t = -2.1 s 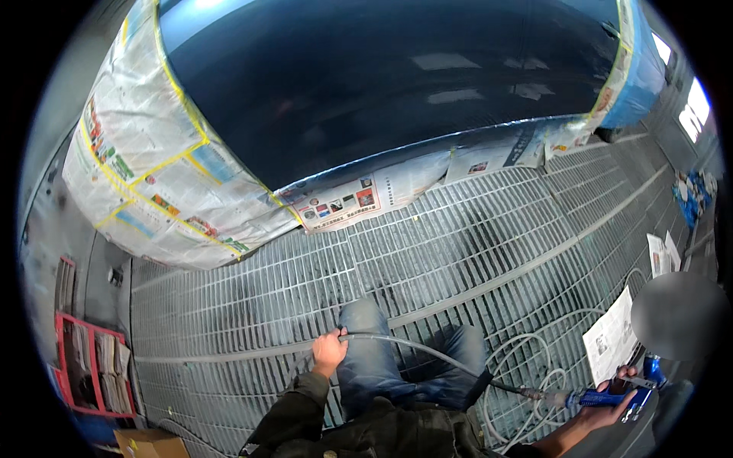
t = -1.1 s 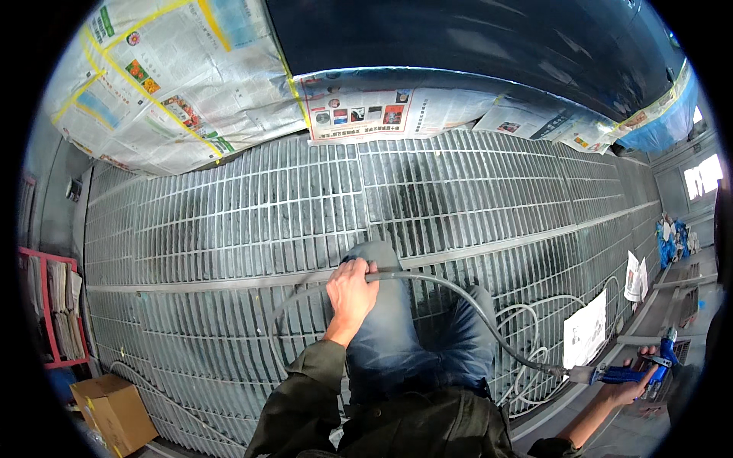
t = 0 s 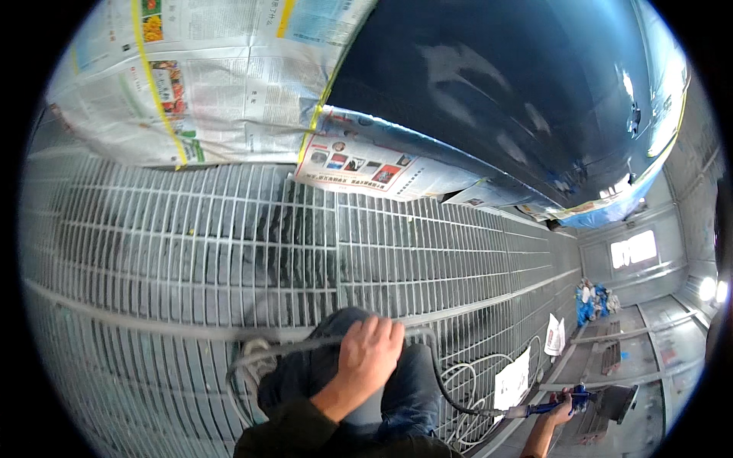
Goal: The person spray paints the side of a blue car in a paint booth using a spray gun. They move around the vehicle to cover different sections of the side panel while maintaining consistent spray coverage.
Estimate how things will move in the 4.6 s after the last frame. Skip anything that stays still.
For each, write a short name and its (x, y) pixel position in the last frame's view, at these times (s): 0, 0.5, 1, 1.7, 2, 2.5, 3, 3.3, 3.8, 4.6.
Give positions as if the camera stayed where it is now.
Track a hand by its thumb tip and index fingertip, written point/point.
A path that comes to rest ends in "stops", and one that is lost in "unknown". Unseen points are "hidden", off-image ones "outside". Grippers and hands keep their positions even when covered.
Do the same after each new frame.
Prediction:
blue spray gun with gray cup: (586, 400) (583, 385) (576, 361) (569, 388) (568, 400) (598, 392) (571, 417) (596, 400) (590, 410) (558, 400)
gray air hose: (428, 337) (364, 286) (395, 323) (426, 387) (404, 404) (443, 361) (394, 392) (405, 389) (402, 354) (385, 370)
left hand: (394, 336)/(390, 335) (344, 312)/(346, 296) (363, 328)/(360, 320) (371, 352)/(370, 355) (371, 340)/(365, 342) (390, 329)/(375, 334) (359, 348)/(348, 346) (356, 337)/(344, 335) (343, 330)/(328, 319) (342, 331)/(325, 328)
right hand: (569, 395)/(574, 389) (559, 385)/(562, 384) (552, 365)/(554, 362) (554, 397)/(550, 382) (559, 417)/(557, 386) (593, 394)/(589, 382) (561, 425)/(555, 405) (585, 407)/(579, 395) (578, 407)/(577, 401) (545, 408)/(552, 391)

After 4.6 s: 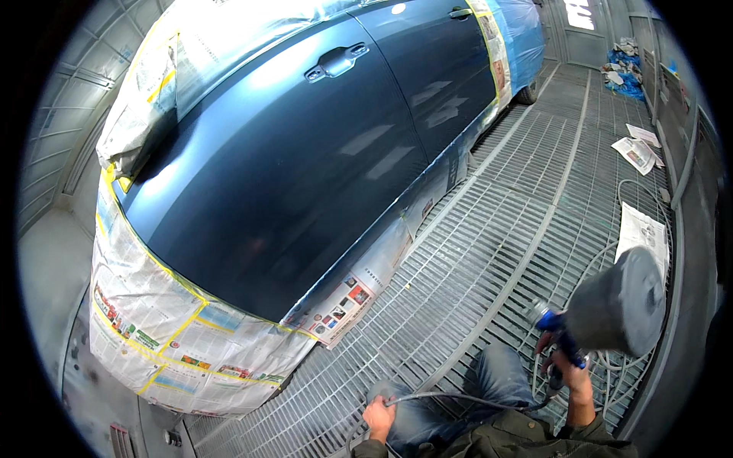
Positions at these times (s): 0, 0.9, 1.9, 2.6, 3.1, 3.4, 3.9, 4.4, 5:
blue spray gun with gray cup: (578, 323) (559, 327) (637, 285) (666, 281) (673, 291) (630, 328) (632, 305) (671, 271) (665, 270)
gray air hose: (458, 396) (454, 400) (462, 389) (471, 382) (476, 383) (470, 396) (471, 396) (476, 385) (479, 384)
right hand: (555, 352)/(560, 321) (538, 364)/(534, 349) (613, 311)/(608, 301) (641, 309)/(641, 291) (643, 322)/(636, 295) (591, 365)/(587, 322) (598, 347)/(591, 311) (646, 297)/(640, 284) (644, 294)/(640, 283)

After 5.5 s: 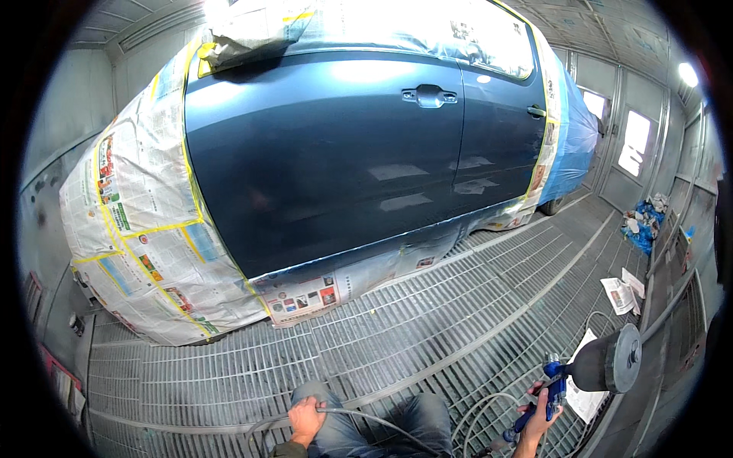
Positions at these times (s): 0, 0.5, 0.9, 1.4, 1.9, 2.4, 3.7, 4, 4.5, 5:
blue spray gun with gray cup: (573, 370) (504, 394) (485, 398) (537, 378) (580, 370) (604, 376) (596, 380) (597, 383) (591, 382) (578, 377)
gray air hose: (384, 423) (379, 426) (378, 429) (382, 426) (391, 427) (405, 423) (398, 419) (399, 419) (396, 423) (397, 425)
right hand: (546, 388)/(545, 382) (482, 415)/(483, 408) (477, 414)/(476, 406) (514, 398)/(517, 389) (559, 387)/(554, 381) (577, 388)/(576, 381) (570, 391)/(570, 382) (572, 395)/(572, 384) (565, 396)/(564, 385) (552, 394)/(549, 382)

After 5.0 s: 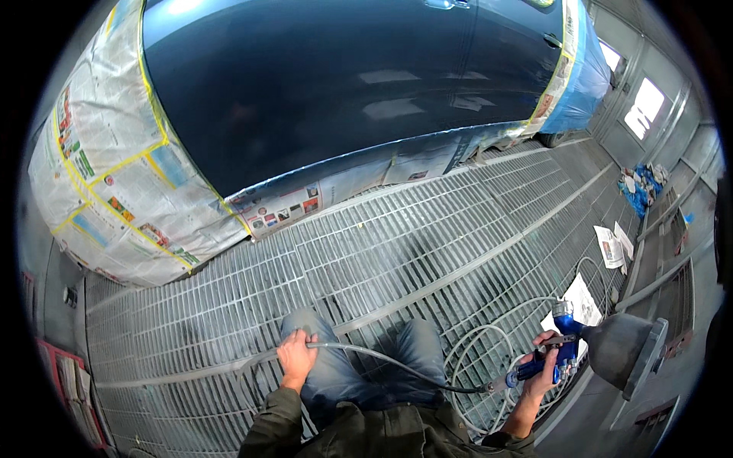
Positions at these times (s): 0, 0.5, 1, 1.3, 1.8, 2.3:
blue spray gun with gray cup: (584, 334) (595, 317) (541, 333) (519, 347) (553, 351) (592, 341)
gray air hose: (387, 358) (383, 354) (379, 363) (372, 364) (380, 367) (388, 357)
right hand: (556, 347)/(554, 332) (564, 332)/(557, 321) (505, 358)/(519, 319) (492, 364)/(498, 324) (525, 364)/(534, 342) (570, 350)/(568, 339)

